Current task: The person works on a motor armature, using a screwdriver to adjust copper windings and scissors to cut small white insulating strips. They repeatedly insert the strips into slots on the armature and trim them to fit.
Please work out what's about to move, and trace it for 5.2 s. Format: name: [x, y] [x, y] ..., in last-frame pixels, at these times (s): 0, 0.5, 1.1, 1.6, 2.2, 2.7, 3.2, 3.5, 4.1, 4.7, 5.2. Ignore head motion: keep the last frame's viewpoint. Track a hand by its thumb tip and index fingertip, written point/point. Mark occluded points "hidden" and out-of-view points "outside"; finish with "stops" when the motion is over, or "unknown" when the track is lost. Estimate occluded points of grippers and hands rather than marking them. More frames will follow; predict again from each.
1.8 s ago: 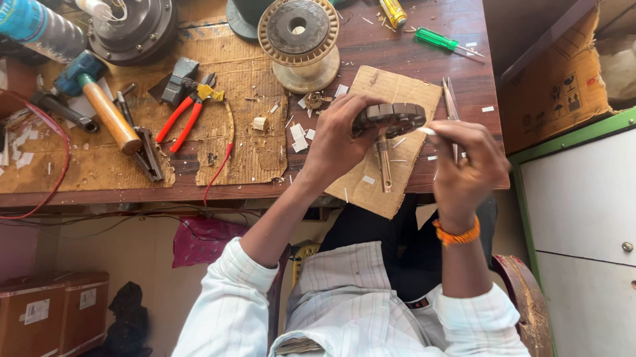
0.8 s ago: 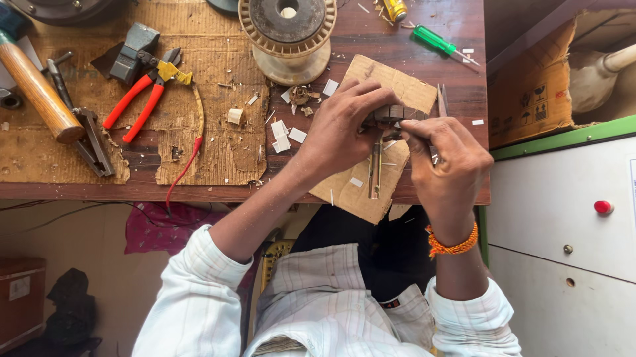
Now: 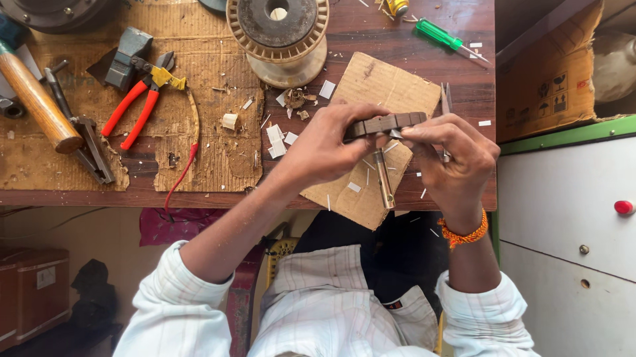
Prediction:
motor armature with copper windings: [385, 126] [402, 122] [409, 119] [387, 151] [383, 167] [379, 166] [381, 169] [378, 169] [381, 167] [383, 153] [374, 135]
green-handled screwdriver: [450, 42] [450, 42] [450, 42] [450, 42] [450, 42] [450, 42] [450, 42] [450, 42] [450, 42] [466, 22] [460, 187]
small white insulating strip: [396, 134] [411, 129] [408, 130] [387, 161] hidden hidden hidden hidden hidden hidden hidden
left hand: [385, 140]/[391, 116] [402, 139]/[400, 113] [397, 142]/[395, 121] [374, 167]/[396, 134] [384, 181]/[370, 151] [382, 177]/[365, 149] [389, 190]/[377, 158] [386, 185]/[368, 159] [383, 185]/[369, 158] [355, 160]/[367, 141] [362, 148]/[372, 124]
right hand: [405, 131]/[410, 129] [421, 134]/[420, 129] [417, 135]/[410, 127] [384, 161]/[406, 133] [388, 172]/[396, 148] [384, 172]/[392, 151] [392, 178]/[403, 148] [389, 179]/[393, 158] [400, 182]/[412, 157] [467, 33]/outside [444, 189]/[472, 176]

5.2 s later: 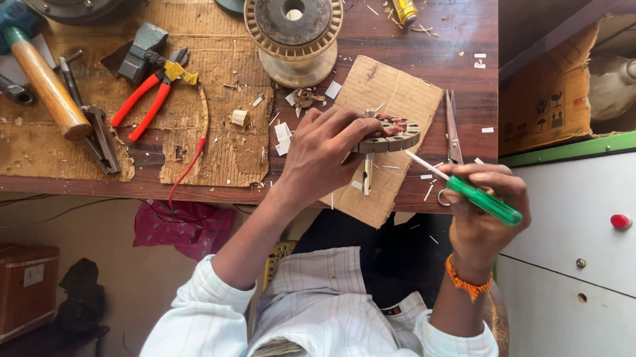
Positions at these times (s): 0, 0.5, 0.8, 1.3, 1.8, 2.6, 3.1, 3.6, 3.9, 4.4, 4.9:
green-handled screwdriver: [464, 188] [452, 187] [446, 188] [425, 200] [437, 193] [505, 136] [428, 122] stops
small white insulating strip: hidden hidden hidden hidden hidden hidden hidden hidden [301, 141] [351, 206] [359, 213]
left hand: [367, 150]/[378, 125] [372, 152]/[397, 122] [373, 147]/[404, 117] [369, 145]/[399, 118] [383, 146]/[404, 117] [340, 131]/[332, 96] [287, 132]/[278, 114] [269, 110]/[263, 103] [298, 148]/[298, 126] [350, 211]/[349, 200] [358, 217]/[367, 207]
right hand: [448, 191]/[475, 180] [429, 176]/[438, 172] [426, 182]/[431, 180] [400, 184]/[413, 182] [416, 177]/[428, 172] [488, 131]/[492, 124] [473, 130]/[465, 120] [478, 150]/[471, 146] [422, 196]/[411, 186] [358, 211]/[358, 203] [446, 190]/[459, 196]

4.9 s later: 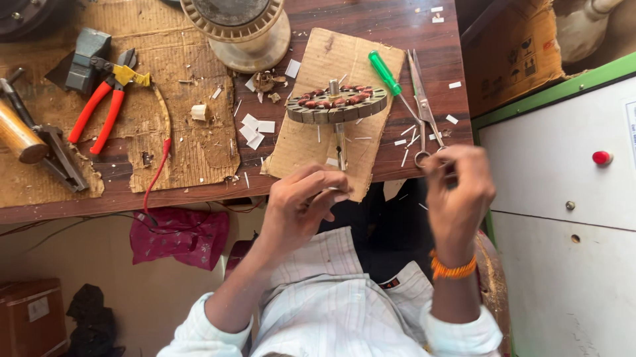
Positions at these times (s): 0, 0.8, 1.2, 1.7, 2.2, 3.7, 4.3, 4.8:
steel scissors: [424, 109] [434, 195] [379, 224] [382, 222] [382, 215] [468, 188] [368, 219] [373, 221]
small white insulating strip: [340, 190] [369, 188] [373, 189] [373, 186] [369, 179] hidden [362, 184] [362, 183]
left hand: [340, 195]/[347, 182] [362, 186]/[367, 177] [371, 182]/[371, 180] [372, 177]/[371, 176] [368, 169]/[367, 167] [384, 214]/[390, 197] [359, 179]/[362, 174] [359, 177]/[360, 175]
right hand: [424, 153]/[437, 157] [404, 240]/[404, 216] [371, 291]/[352, 242] [376, 288]/[358, 239] [381, 276]/[370, 248] [387, 204]/[401, 190] [360, 286]/[345, 239] [368, 290]/[354, 245]

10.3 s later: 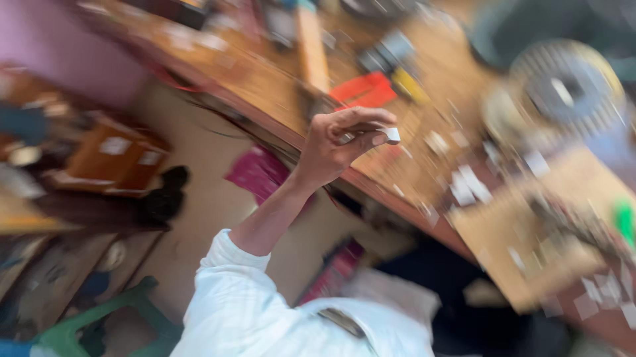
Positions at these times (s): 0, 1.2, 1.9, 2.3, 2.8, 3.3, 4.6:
steel scissors: hidden [443, 294] [495, 325] outside outside stops
small white insulating strip: [392, 134] [452, 243] [456, 234] [448, 283] [479, 284] [481, 292] [503, 288]
left hand: [376, 137]/[381, 122] [452, 237]/[452, 238] [455, 231]/[454, 229] [448, 278]/[447, 271] [470, 281]/[469, 275] [473, 285]/[474, 284] [496, 284]/[498, 276]

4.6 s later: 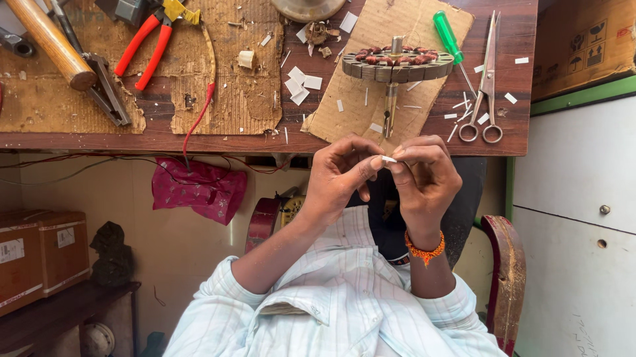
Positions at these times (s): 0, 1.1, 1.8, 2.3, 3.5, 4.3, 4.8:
small white insulating strip: [389, 160] [393, 164] [390, 150] [391, 140] [393, 152] [392, 168] [455, 149]
left hand: [381, 161]/[382, 151] [388, 166]/[390, 159] [381, 151]/[383, 147] [390, 148]/[393, 130] [390, 170]/[397, 148] [382, 176]/[382, 159] unknown
right hand: [389, 159]/[399, 154] [393, 161]/[405, 162] [395, 148]/[396, 137] [401, 140]/[397, 131] [399, 149]/[395, 147] [397, 171]/[393, 166] [461, 156]/[459, 152]

